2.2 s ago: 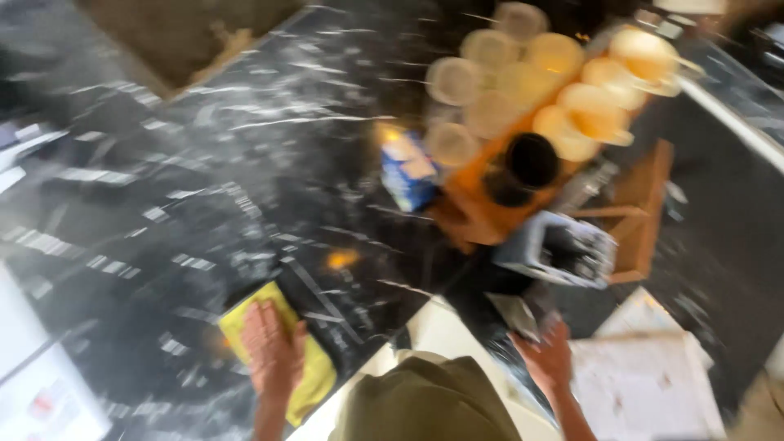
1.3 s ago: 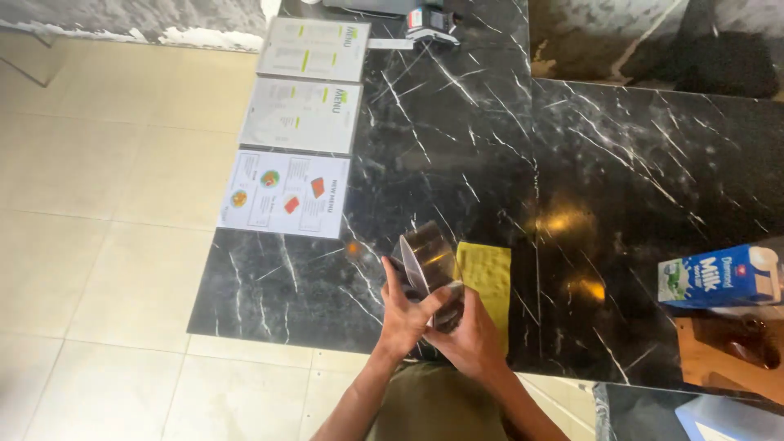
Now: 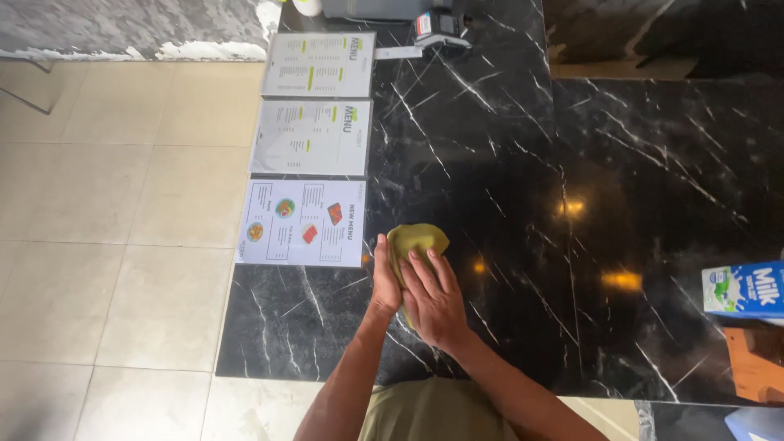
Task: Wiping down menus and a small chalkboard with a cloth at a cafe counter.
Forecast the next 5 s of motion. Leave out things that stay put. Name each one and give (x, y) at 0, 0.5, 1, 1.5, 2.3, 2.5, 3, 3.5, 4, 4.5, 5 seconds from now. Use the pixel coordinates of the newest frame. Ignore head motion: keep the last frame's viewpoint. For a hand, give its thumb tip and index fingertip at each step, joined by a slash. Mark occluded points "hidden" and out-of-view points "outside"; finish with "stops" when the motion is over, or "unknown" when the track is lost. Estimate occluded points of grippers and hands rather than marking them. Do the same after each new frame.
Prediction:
yellow cleaning cloth: (416, 255) (429, 298) (481, 316) (450, 260) (478, 272) (466, 250) (467, 234) (460, 251) (470, 291) (500, 252) (524, 341)
dark translucent acrylic holder: hidden (426, 259) (423, 269) (421, 266) (425, 250) (394, 247) (379, 251) (408, 249) (424, 239) (436, 240) (462, 346)
left hand: (392, 231)/(416, 229) (409, 229)/(416, 241) (393, 236)/(394, 238) (409, 247)/(402, 248) (432, 260)/(387, 245) (401, 262)/(368, 249) (381, 262)/(369, 266) (409, 241)/(389, 247) (440, 265)/(412, 230) (456, 267)/(430, 251) (464, 346)/(459, 290)
right hand: (407, 294)/(400, 266) (432, 328)/(412, 317) (492, 304)/(492, 288) (447, 259)/(432, 252) (487, 264)/(463, 272) (458, 255)/(447, 238) (460, 246)/(440, 237) (456, 253)/(440, 250) (467, 284)/(458, 284) (474, 297)/(465, 274) (500, 291)/(472, 272)

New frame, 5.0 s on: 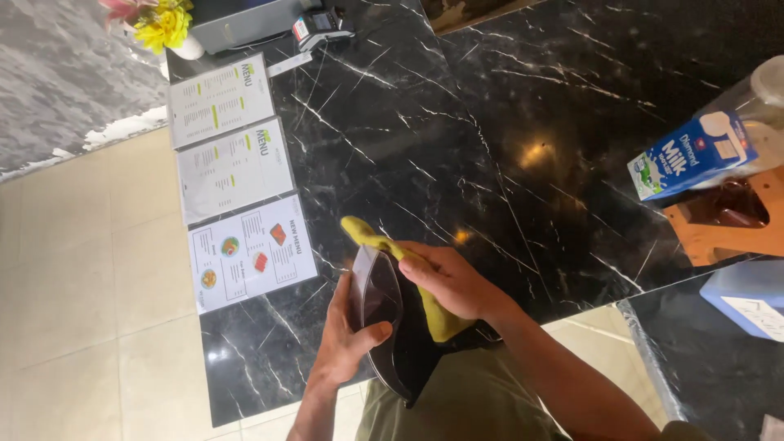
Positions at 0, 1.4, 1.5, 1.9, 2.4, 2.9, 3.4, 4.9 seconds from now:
yellow cleaning cloth: (429, 300) (391, 257) (383, 245) (398, 258) (390, 259) (429, 317) (509, 283) (514, 240)
dark translucent acrylic holder: (392, 325) (343, 261) (346, 266) (354, 293) (387, 320) (389, 325) (469, 263) (425, 110)
left hand: (387, 324)/(379, 275) (350, 262)/(342, 231) (349, 266)/(343, 229) (339, 285)/(361, 252) (376, 288)/(384, 284) (371, 319)/(353, 291) (436, 262)/(413, 255) (423, 149)/(391, 120)
right hand: (404, 264)/(381, 256) (391, 300)/(381, 246) (385, 279)/(375, 229) (403, 260)/(384, 265) (399, 278)/(386, 261) (406, 285)/(388, 281) (504, 236)/(495, 245) (525, 205)/(526, 209)

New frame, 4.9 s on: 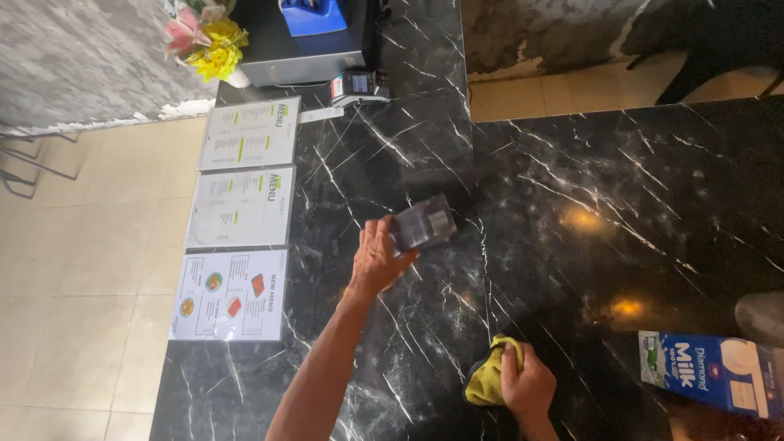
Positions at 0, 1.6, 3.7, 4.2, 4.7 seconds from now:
yellow cleaning cloth: (490, 374) (473, 360) (529, 384) (529, 384) (490, 389)
dark translucent acrylic holder: (420, 225) (356, 154) (397, 147) stops
left hand: (414, 254)/(388, 215) (387, 214)/(346, 198) (432, 372)/(418, 338) outside outside
right hand: (510, 349)/(511, 350) (490, 339)/(494, 345) unknown

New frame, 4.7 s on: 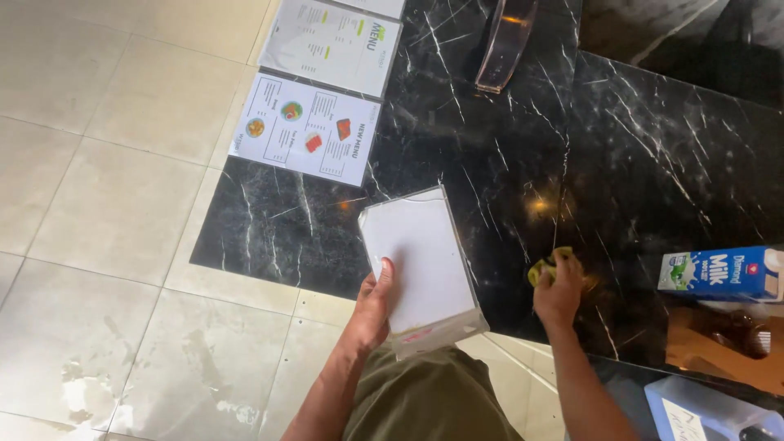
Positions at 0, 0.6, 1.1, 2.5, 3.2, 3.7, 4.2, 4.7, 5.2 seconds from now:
yellow cleaning cloth: (551, 267) (571, 287) (493, 294) (511, 241) (525, 259) (498, 221) (541, 220) (530, 238) (532, 235)
clear acrylic QR code sign stand: (420, 269) (464, 278) (499, 270) (517, 224) (479, 244) (476, 157) (480, 42) (514, 1) outside
left hand: (390, 244)/(403, 265) (431, 234)/(449, 247) (474, 237)/(493, 260) (497, 225)/(505, 227) (462, 218)/(470, 214) (525, 188)/(457, 137) (478, 35)/(467, 20) outside (525, 34)/(499, 7)
right hand: (548, 264)/(556, 247) (590, 277)/(597, 255) (483, 313)/(477, 284) (477, 261)/(501, 231) (496, 266)/(503, 243) (470, 221)/(487, 205) (524, 232)/(540, 214) (512, 247)/(537, 236) (516, 243)/(539, 233)

